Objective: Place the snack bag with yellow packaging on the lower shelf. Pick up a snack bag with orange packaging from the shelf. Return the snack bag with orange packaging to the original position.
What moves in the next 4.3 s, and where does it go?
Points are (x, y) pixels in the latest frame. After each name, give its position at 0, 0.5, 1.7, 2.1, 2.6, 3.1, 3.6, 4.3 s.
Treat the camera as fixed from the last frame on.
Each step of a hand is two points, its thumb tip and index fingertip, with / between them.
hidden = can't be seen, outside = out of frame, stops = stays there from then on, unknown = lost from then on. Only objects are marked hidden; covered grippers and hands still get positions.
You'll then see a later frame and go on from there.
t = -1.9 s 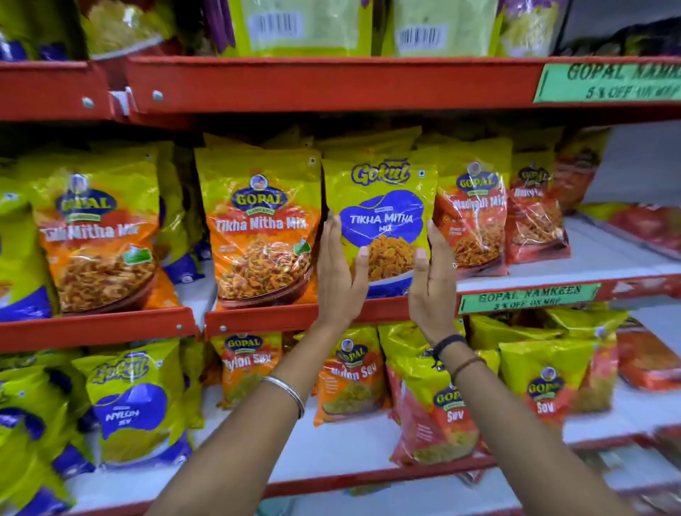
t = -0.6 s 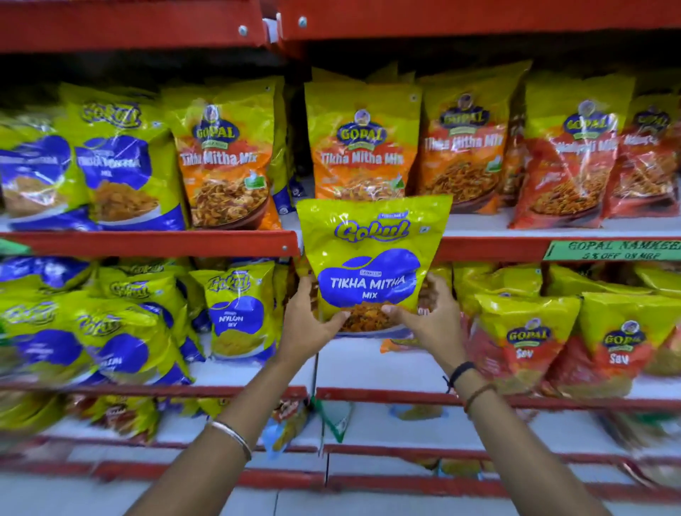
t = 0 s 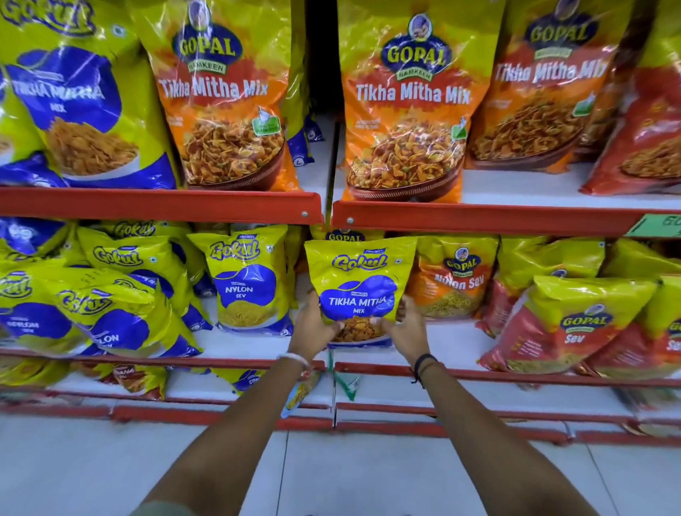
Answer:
orange Gopal Tikha Mitha Mix bag: (218, 90) (218, 90) (281, 92) (333, 199) (373, 192) (587, 62) (560, 100) (564, 104)
left hand: (346, 324)/(327, 294) (324, 303)/(313, 281) (253, 184)/(215, 141) (313, 263)/(289, 236) (350, 258)/(321, 231) (522, 156)/(493, 125) (535, 151)/(497, 131) (360, 273)/(348, 250)
right hand: (370, 320)/(390, 298) (364, 291)/(381, 277) (305, 189)/(333, 150) (359, 265)/(379, 234) (404, 261)/(418, 228) (609, 154)/(631, 116) (593, 164)/(618, 136) (431, 280)/(433, 273)

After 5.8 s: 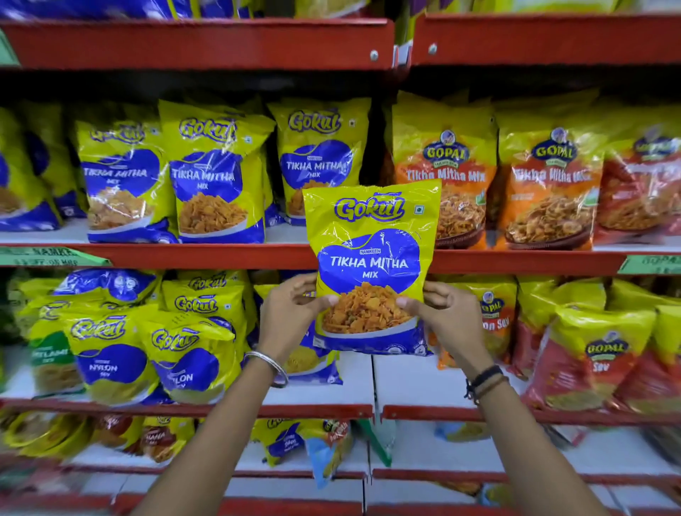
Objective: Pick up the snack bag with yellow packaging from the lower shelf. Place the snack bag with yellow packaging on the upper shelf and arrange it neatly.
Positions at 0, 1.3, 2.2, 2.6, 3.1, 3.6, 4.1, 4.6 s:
yellow and blue Gokul Tikha Mitha Mix bag: (371, 268) (323, 180) stops
left hand: (339, 297)/(328, 278) (290, 191)/(280, 183) (306, 156)/(295, 135) (320, 184)/(311, 155) (442, 190)/(433, 160) (474, 177)/(459, 158) (504, 150)/(492, 159) (552, 175)/(547, 146)
right hand: (398, 304)/(406, 290) (344, 191)/(363, 203) (341, 154)/(349, 130) (337, 181)/(344, 153) (455, 189)/(461, 163) (516, 174)/(512, 153) (594, 149)/(592, 169) (576, 179)/(585, 153)

